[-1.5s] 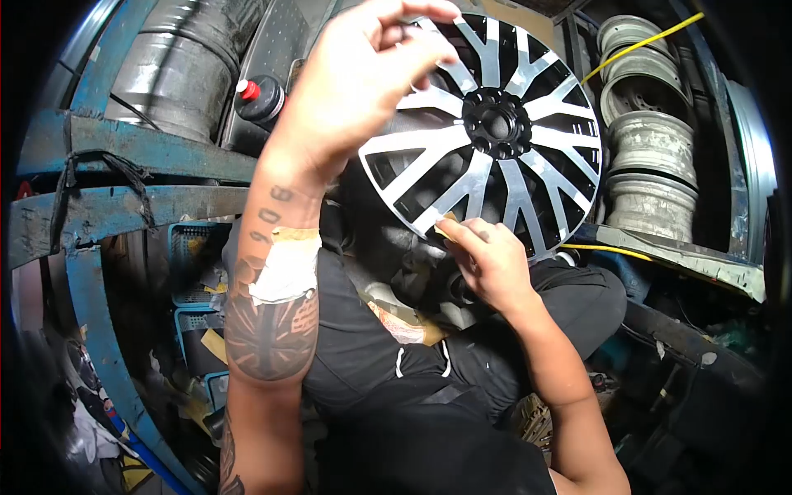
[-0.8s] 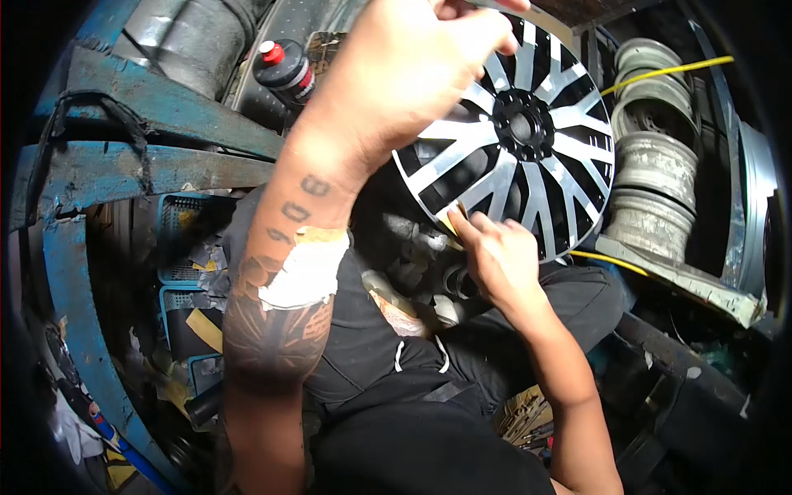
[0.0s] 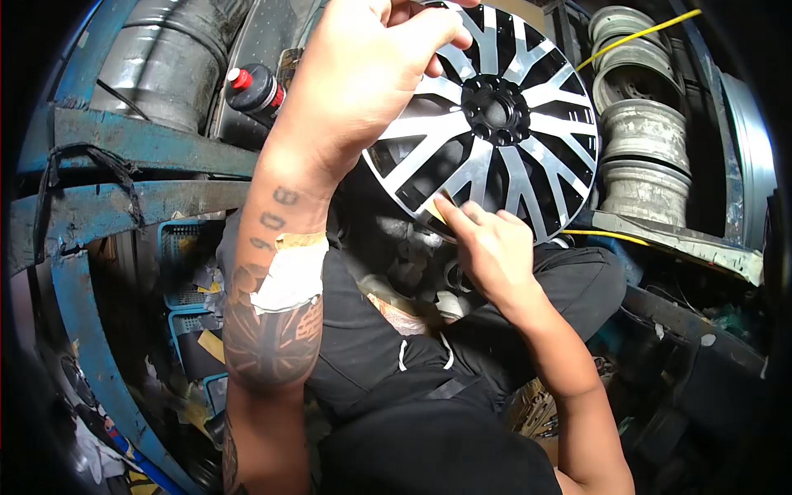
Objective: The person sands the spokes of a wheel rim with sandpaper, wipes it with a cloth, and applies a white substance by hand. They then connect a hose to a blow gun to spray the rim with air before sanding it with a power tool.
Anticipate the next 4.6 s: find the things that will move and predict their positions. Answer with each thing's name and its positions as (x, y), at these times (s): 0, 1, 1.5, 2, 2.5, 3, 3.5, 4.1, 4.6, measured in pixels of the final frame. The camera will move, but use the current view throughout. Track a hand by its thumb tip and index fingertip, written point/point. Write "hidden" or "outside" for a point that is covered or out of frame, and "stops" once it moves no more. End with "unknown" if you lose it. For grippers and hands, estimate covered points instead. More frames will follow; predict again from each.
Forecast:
small piece of sandpaper: (441, 207) (445, 207) (437, 228) (436, 230) (426, 215) (492, 185) (511, 199) (550, 196) (437, 224)
left hand: (483, 15)/(482, 4) (462, 20)/(465, 8) (464, 45)/(463, 5) (465, 17)/(472, 5) (449, 9)/outside (439, 86)/(450, 60) (509, 179)/(520, 139) (483, 161)/(482, 98) (430, 36)/(429, 3)
right hand: (460, 234)/(438, 197) (464, 240)/(442, 205) (462, 251)/(439, 221) (456, 243)/(431, 217) (452, 235)/(421, 206) (493, 210)/(488, 197) (510, 204)/(495, 182) (553, 194)/(546, 184) (442, 244)/(426, 212)

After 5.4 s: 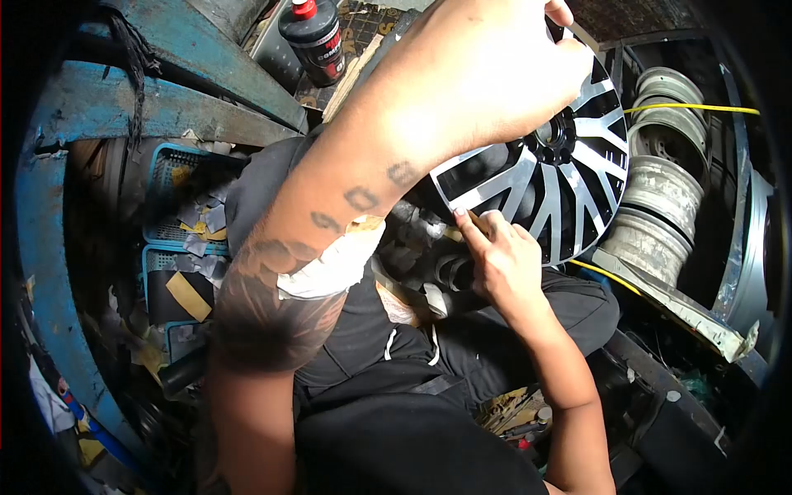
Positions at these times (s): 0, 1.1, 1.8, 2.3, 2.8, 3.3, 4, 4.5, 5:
small piece of sandpaper: (467, 224) (488, 211) (497, 218) (488, 220) (486, 224) (496, 220) (594, 221) (588, 220) (576, 213)
left hand: (558, 71)/(572, 48) (601, 114)/(592, 85) (588, 72)/(588, 53) (537, 50)/(550, 33) (544, 66)/(553, 49) (499, 127)/(513, 86) (508, 283)/(493, 222) (492, 245)/(472, 190) (483, 233)/(476, 189)
right hand: (479, 249)/(456, 203) (493, 230)/(479, 196) (500, 235)/(483, 205) (490, 242)/(474, 209) (485, 242)/(473, 212) (502, 238)/(487, 214) (598, 219)/(603, 206) (584, 221)/(584, 205) (573, 212)/(561, 216)

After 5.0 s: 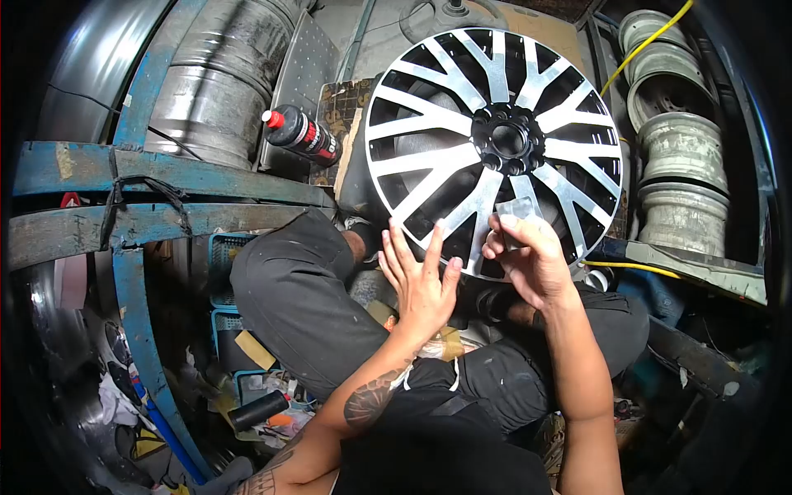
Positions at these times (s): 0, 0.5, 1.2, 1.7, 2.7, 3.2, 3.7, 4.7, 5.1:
small piece of sandpaper: (515, 217) (492, 227) (442, 234) (440, 236) (431, 240) (431, 231) (430, 251) (424, 242) (438, 250)
left hand: (457, 261)/(438, 224) (463, 274)/(450, 236) (422, 258)/(397, 225) (428, 265)/(398, 228) (425, 274)/(399, 228) (430, 271)/(402, 230) (430, 274)/(406, 232) (432, 282)/(410, 239) (433, 278)/(411, 237)
right hand: (508, 217)/(501, 225) (489, 231)/(480, 237) (449, 259)/(436, 233) (457, 259)/(438, 227) (445, 263)/(431, 231) (447, 258)/(433, 231) (448, 274)/(434, 244) (440, 265)/(422, 233) (452, 278)/(441, 243)

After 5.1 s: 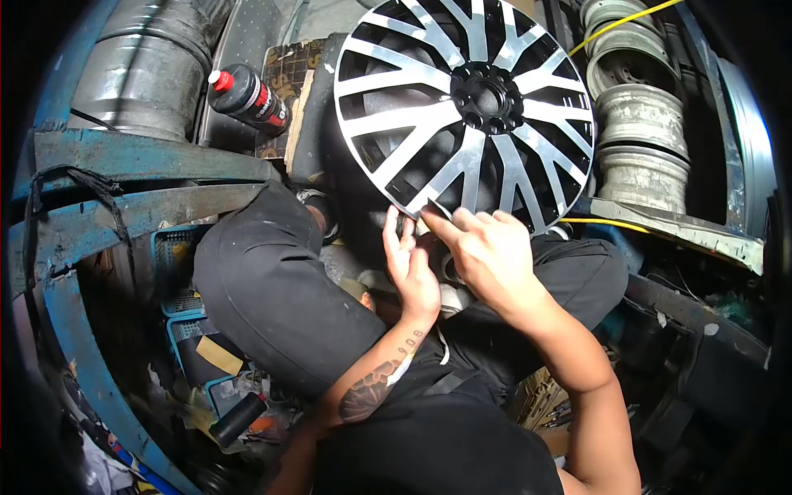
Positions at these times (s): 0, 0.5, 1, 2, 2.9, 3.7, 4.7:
small piece of sandpaper: (432, 215) (435, 214) (454, 209) (490, 184) (409, 219) (426, 225) (546, 108)
left hand: (422, 247)/(392, 204) (422, 239)/(398, 204) (426, 244)/(401, 208) (414, 204)/(411, 201) (387, 221)/(401, 212) (387, 218)/(397, 201) (414, 201)/(396, 183)
right hand: (450, 245)/(434, 208) (449, 240)/(432, 204) (468, 237)/(451, 204) (491, 186)/(484, 184) (436, 235)/(415, 202) (450, 241)/(427, 207) (556, 129)/(548, 104)

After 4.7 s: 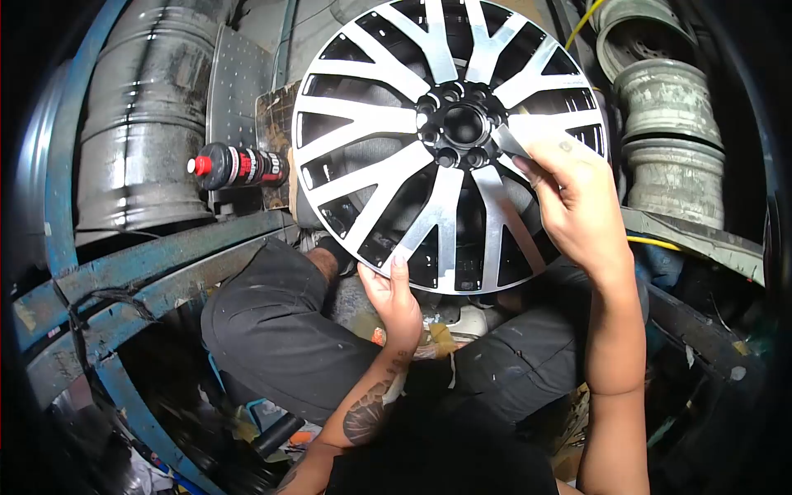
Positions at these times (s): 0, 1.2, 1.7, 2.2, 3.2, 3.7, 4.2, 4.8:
black and silver wheel rim: (462, 124) (474, 127) (476, 130) (459, 124) (478, 126) (486, 124) stops
small piece of sandpaper: (510, 144) (484, 137) (478, 100) (567, 70) (574, 43) (641, 39) (647, 19) (645, 1)
left hand: (392, 259)/(375, 239) (396, 223)/(334, 194) (446, 270)/(391, 226) (353, 144)/(302, 114) (445, 218)/(414, 165) (505, 224)/(476, 172) (548, 221)/(518, 165) (568, 205)/(575, 141)
right hand: (528, 168)/(511, 138) (515, 158)/(507, 154) (504, 113)/(491, 106) (584, 91)/(568, 80) (592, 64)/(575, 58) (650, 52)/(638, 53) (658, 34)/(646, 40) (659, 17)/(641, 8)

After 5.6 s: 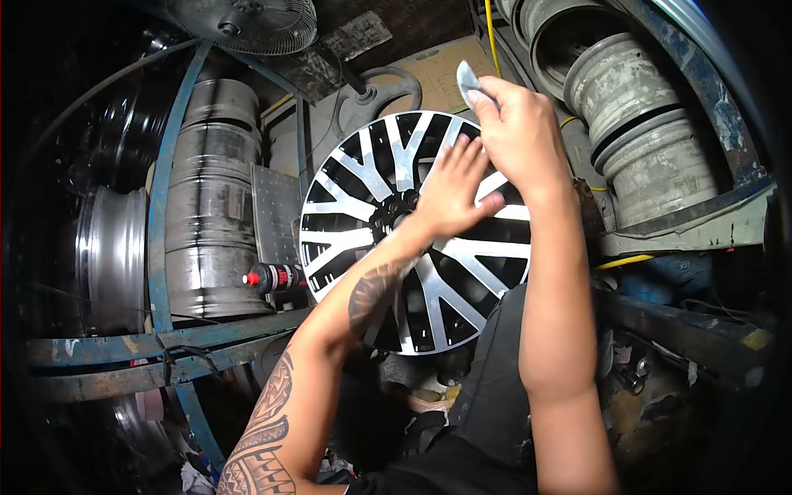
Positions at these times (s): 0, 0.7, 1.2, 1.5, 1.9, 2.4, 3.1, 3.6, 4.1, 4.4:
black and silver wheel rim: (406, 223) (402, 226) (406, 226) (404, 227) (402, 227) (391, 229) (383, 228) (393, 226) (388, 228) (382, 229)
small piece of sandpaper: (468, 83) (454, 92) (440, 93) (424, 104) (415, 113) (363, 199) (379, 193) (440, 137) (436, 146) (439, 149)
left hand: (502, 202)/(487, 147) (463, 300)/(448, 241) (398, 244)/(378, 192) (389, 208)/(368, 165) (389, 288)/(372, 244) (400, 313)/(380, 267) (356, 257)/(314, 235) (359, 259)/(316, 239) (362, 271)/(326, 245) (355, 263)/(330, 233)
right hand: (478, 93)/(482, 98) (464, 101)/(470, 106) (457, 102)/(456, 106) (438, 111)/(439, 114) (427, 123)/(425, 120) (373, 202)/(376, 199) (388, 200)/(391, 195) (435, 142)/(439, 118) (423, 145)/(434, 129) (432, 145)/(443, 153)

